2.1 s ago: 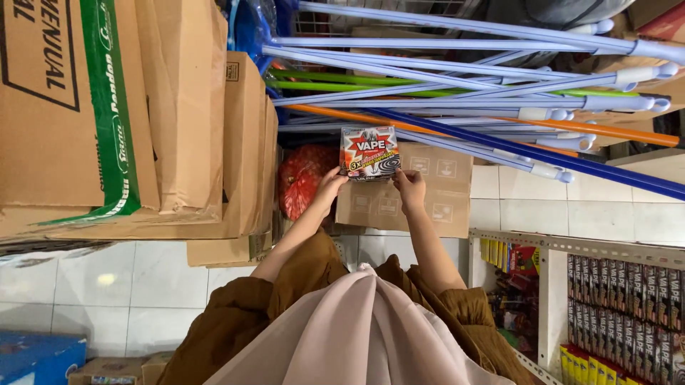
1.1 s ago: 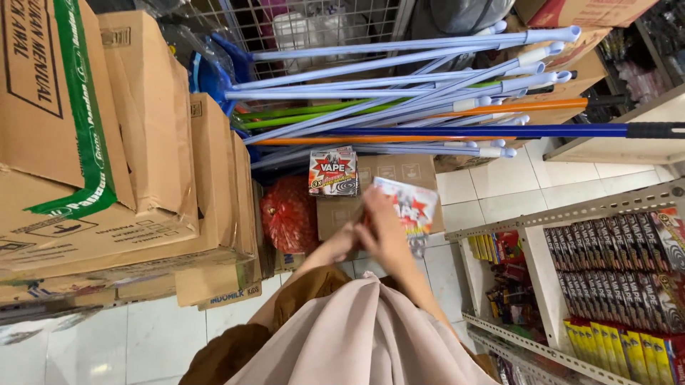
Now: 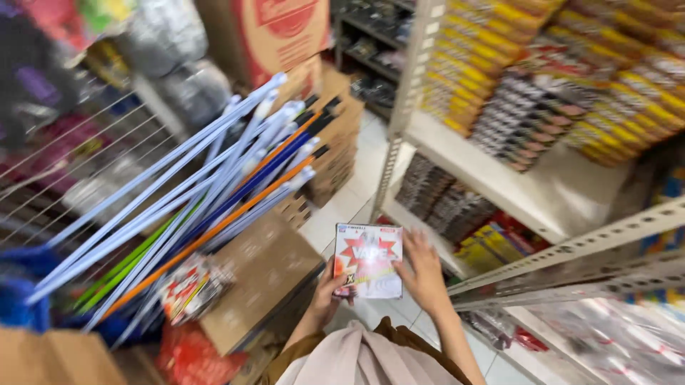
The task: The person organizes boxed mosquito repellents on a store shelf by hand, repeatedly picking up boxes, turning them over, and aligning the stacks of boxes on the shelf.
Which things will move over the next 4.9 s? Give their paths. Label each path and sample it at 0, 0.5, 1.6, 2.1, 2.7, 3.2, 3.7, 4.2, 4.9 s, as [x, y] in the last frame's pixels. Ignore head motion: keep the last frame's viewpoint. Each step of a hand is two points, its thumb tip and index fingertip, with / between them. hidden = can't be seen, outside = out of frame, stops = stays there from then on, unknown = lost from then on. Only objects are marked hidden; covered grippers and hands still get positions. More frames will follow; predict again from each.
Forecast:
white and red VAPE mosquito coil box: [368, 261] [464, 246] [585, 33] [598, 22] [580, 42] hidden hidden hidden hidden
white and red VAPE mosquito coil box: [189, 289] [189, 289] [189, 289] [189, 289] [189, 289] [189, 289] [189, 289] [189, 289] [173, 301]
left hand: [343, 275]/[346, 254] [420, 254]/[421, 226] [526, 123]/[534, 87] [524, 117]/[526, 73] [516, 116]/[515, 70] [434, 226]/[431, 213] [353, 300]/[347, 291] [239, 374]/[235, 361] [182, 321]/[155, 319]
right hand: [396, 264]/[403, 234] [455, 299]/[480, 270] [563, 117]/[617, 101] [558, 133]/[614, 110] [527, 131]/[590, 115] [451, 204]/[457, 186] [343, 275]/[332, 272] [252, 344]/[242, 337] [207, 317]/[212, 293]

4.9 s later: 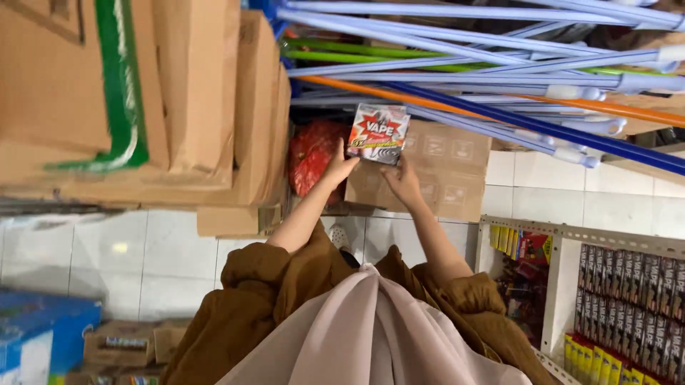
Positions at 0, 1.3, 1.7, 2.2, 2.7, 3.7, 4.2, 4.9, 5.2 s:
white and red VAPE mosquito coil box: [378, 134] [529, 254] [617, 335] outside outside outside stops
left hand: [363, 153]/[345, 128] [460, 244]/[465, 211] [547, 300]/[564, 270] outside outside outside [566, 318]/[587, 308] [371, 197]/[369, 180] [348, 157]/[340, 140]
right hand: [383, 171]/[398, 152] [484, 260]/[530, 235] [629, 371]/[682, 373] outside outside outside [641, 350]/[670, 341] [420, 207]/[422, 191] [379, 177]/[390, 155]

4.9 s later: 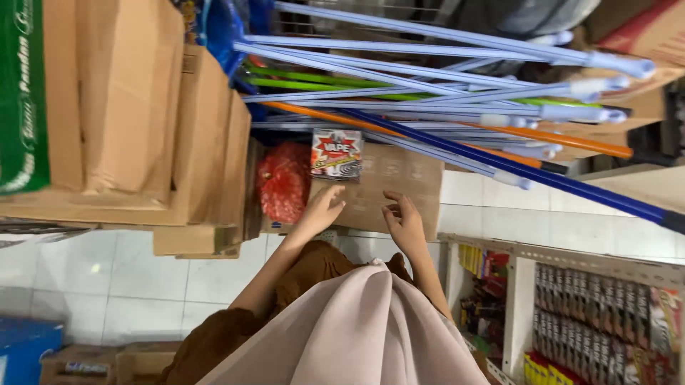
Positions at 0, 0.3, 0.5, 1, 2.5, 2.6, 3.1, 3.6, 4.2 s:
white and red VAPE mosquito coil box: [336, 153] [332, 152] [334, 152] [323, 162] outside outside outside outside hidden
left hand: [342, 204]/[341, 188] [323, 170]/[316, 154] [326, 170]/[322, 161] [306, 184]/[302, 173] [577, 360]/[617, 340] outside outside outside [512, 321]/[533, 317]
right hand: [386, 210]/[387, 194] [352, 187]/[363, 167] [348, 187]/[361, 168] [350, 188]/[352, 185] outside outside outside outside [605, 333]/[636, 342]

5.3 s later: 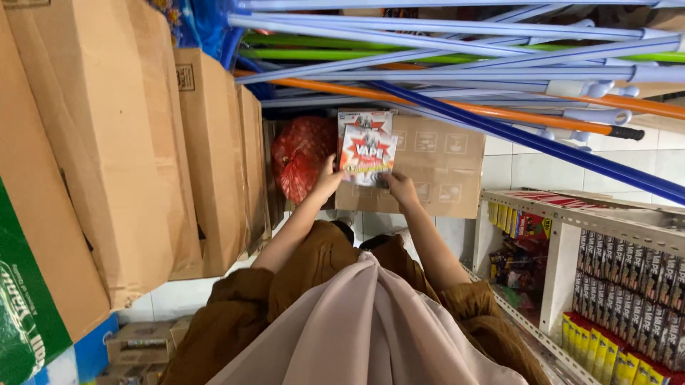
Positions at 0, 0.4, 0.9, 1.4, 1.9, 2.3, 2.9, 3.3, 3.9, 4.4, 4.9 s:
white and red VAPE mosquito coil box: [368, 156] [412, 182] [549, 284] [601, 383] outside outside outside outside outside hidden hidden
left hand: [349, 168]/[342, 150] [383, 196]/[375, 163] [448, 229]/[461, 195] [490, 300]/[522, 265] outside outside outside outside outside [475, 272]/[482, 261] [374, 209]/[366, 188]
right hand: [382, 172]/[384, 170] [419, 202]/[428, 191] [446, 236]/[488, 212] [496, 307]/[551, 300] outside outside outside outside outside [623, 296]/[626, 279] [410, 228]/[412, 212]

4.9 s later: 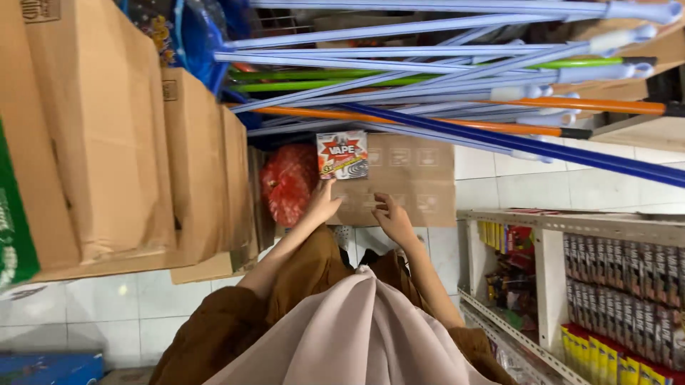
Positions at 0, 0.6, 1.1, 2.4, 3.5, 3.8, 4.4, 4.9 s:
white and red VAPE mosquito coil box: [342, 155] [335, 153] [364, 168] [521, 287] outside outside outside hidden
left hand: [342, 196]/[334, 176] [328, 174]/[322, 172] [338, 180]/[340, 164] [450, 244]/[469, 228] outside outside outside outside
right hand: [374, 210]/[376, 195] [359, 180]/[369, 175] [384, 166]/[400, 149] [529, 328]/[584, 339] outside outside outside outside

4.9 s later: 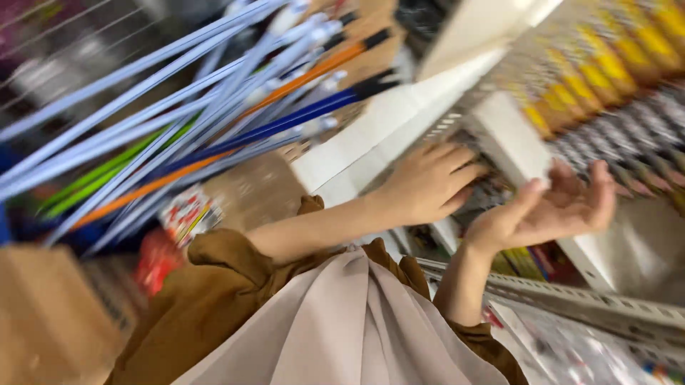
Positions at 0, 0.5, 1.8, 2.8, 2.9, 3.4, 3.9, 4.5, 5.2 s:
white and red VAPE mosquito coil box: [189, 216] [189, 216] [217, 204] [355, 213] [382, 218] [516, 214] [659, 162] outside outside
left hand: [464, 197]/[479, 170] [281, 217]/[284, 214] [211, 223]/[205, 215] [322, 234]/[331, 200] [342, 234]/[355, 198] [457, 221]/[471, 190] [569, 167]/[586, 99] outside outside
right hand: [546, 174]/[610, 178] [264, 196]/[252, 182] [248, 207]/[252, 201] [324, 227]/[345, 193] [344, 224]/[365, 196] [469, 228]/[508, 203] [577, 238]/[669, 232] outside outside

